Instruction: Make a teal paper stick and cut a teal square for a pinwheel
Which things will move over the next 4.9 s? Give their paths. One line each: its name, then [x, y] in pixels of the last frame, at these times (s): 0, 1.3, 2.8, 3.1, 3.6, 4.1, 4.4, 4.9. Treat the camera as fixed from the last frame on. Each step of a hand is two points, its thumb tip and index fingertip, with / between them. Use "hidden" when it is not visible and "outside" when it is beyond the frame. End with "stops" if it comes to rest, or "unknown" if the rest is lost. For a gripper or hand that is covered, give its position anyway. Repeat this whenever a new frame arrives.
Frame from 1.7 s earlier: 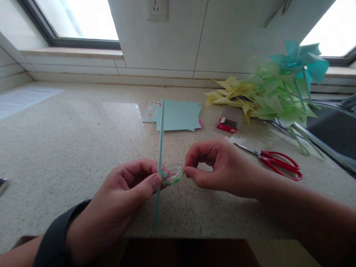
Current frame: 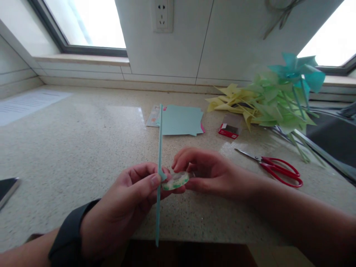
teal rolled paper stick: [160, 169] [168, 173] [169, 169] [171, 170] [174, 170] [174, 172] [173, 173] [175, 170]
small clear tape roll: [176, 181] [176, 168] hidden [187, 174] [193, 176] [192, 175] [192, 174] [191, 172]
left hand: [168, 174]/[168, 177] [173, 171]/[171, 179] [174, 174]/[173, 178] [175, 178]/[174, 182] [176, 179]/[176, 183] [178, 178]/[177, 186] [176, 177]/[173, 185] [177, 180]/[172, 182]
right hand: [185, 186]/[179, 175] [189, 182]/[176, 178] [189, 178]/[182, 180] [180, 180]/[177, 178] [179, 180]/[184, 182] [175, 179]/[179, 181] [175, 178]/[178, 178] [173, 180]/[177, 181]

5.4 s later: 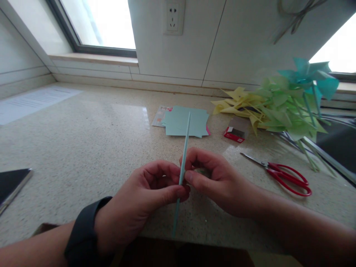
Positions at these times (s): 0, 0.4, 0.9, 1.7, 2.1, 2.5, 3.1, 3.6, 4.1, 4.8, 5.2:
teal rolled paper stick: [182, 172] [182, 171] [183, 170] [184, 170] [182, 167] [185, 165] [185, 165] [189, 166] [188, 167] [197, 157] [195, 155]
small clear tape roll: [200, 172] [200, 172] [199, 169] [198, 168] [194, 168] [193, 167] [193, 166] [193, 167] [194, 167] [208, 157] [206, 154]
left hand: [190, 189]/[182, 178] [187, 185]/[184, 175] [184, 181]/[177, 170] [189, 186]/[182, 187] [185, 181]/[187, 186] [183, 179]/[189, 186] [189, 181]/[188, 182] [185, 184]/[192, 187] [191, 185]/[198, 190] [202, 161]/[195, 154] [204, 162]/[196, 157]
right hand: [182, 177]/[185, 178] [182, 175]/[184, 176] [183, 175]/[184, 175] [182, 174]/[181, 178] [182, 172]/[171, 174] [182, 172]/[178, 177] [184, 171]/[177, 178] [187, 172]/[178, 179] [187, 175]/[182, 182] [198, 162]/[196, 165] [200, 161]/[198, 156]

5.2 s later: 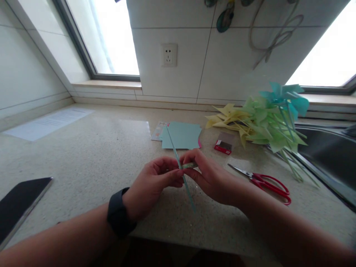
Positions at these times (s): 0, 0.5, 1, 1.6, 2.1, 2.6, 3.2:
right hand: [185, 171]/[183, 166] [184, 171]/[184, 172] [183, 168]/[183, 171] [183, 169]/[184, 174] [185, 168]/[184, 172] [184, 168]/[185, 172] [181, 170]/[182, 174]

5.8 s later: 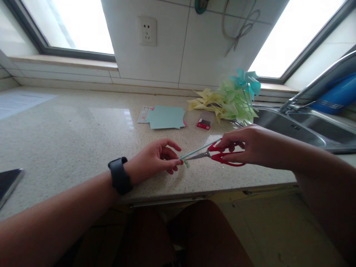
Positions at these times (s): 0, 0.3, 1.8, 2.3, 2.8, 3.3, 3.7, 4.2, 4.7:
teal rolled paper stick: [186, 156] [184, 157] [181, 146] [180, 144] [178, 140] [179, 138] [181, 136] [181, 135] [175, 136]
small clear tape roll: [186, 163] [188, 165] [182, 177] [182, 177] [195, 140] hidden hidden hidden [197, 129]
red-handled scissors: [214, 154] [212, 153] hidden [230, 145] stops
left hand: [183, 164]/[180, 153] [182, 163]/[178, 152] [179, 153]/[179, 150] [178, 151]/[179, 149] [177, 147]/[177, 147] [178, 145]/[178, 148] [181, 149]/[177, 155] [175, 147]/[176, 148] [165, 145]/[167, 140]

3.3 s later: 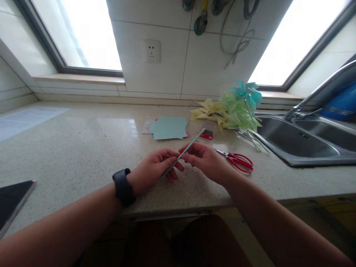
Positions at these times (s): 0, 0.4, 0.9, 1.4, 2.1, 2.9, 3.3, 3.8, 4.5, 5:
teal rolled paper stick: [180, 156] [183, 156] [183, 154] [177, 151] [171, 145] stops
left hand: [181, 157]/[181, 160] [184, 162]/[180, 168] [178, 159]/[179, 160] [168, 157]/[170, 151] [167, 160]/[171, 159] [167, 161]/[171, 160] [170, 164]/[173, 164] [173, 167]/[175, 170] stops
right hand: [183, 154]/[179, 153] [180, 158]/[182, 160] [186, 152]/[186, 152] [192, 151]/[191, 152] [210, 141]/[208, 141] [214, 121]/[214, 121] [235, 156]/[237, 155] [211, 126]/[212, 125] [232, 158]/[232, 159] [197, 124]/[193, 124]

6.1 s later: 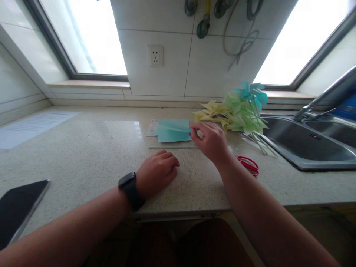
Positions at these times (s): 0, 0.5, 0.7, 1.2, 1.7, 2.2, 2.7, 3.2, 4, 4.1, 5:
teal square paper sheet: [174, 128] [185, 161] [186, 164] [174, 134] [192, 126] [182, 190] [179, 213] [182, 211] [184, 178] [181, 174] [173, 169]
left hand: [174, 167]/[179, 169] [173, 166]/[177, 167] [174, 165]/[178, 166] [175, 164]/[179, 165] [172, 161]/[178, 160] [178, 154]/[179, 172] [182, 190]/[185, 195] [181, 186]/[186, 191] [178, 157]/[181, 157] [176, 154]/[179, 153] [173, 149]/[175, 150]
right hand: [194, 131]/[190, 131] [214, 182]/[209, 179] [214, 188]/[207, 185] [206, 127]/[203, 128] [221, 143]/[219, 141] [209, 225]/[201, 223] [208, 165]/[207, 164] [194, 150]/[195, 152] [203, 147]/[198, 145] [206, 159]/[196, 158] [205, 198]/[184, 181]

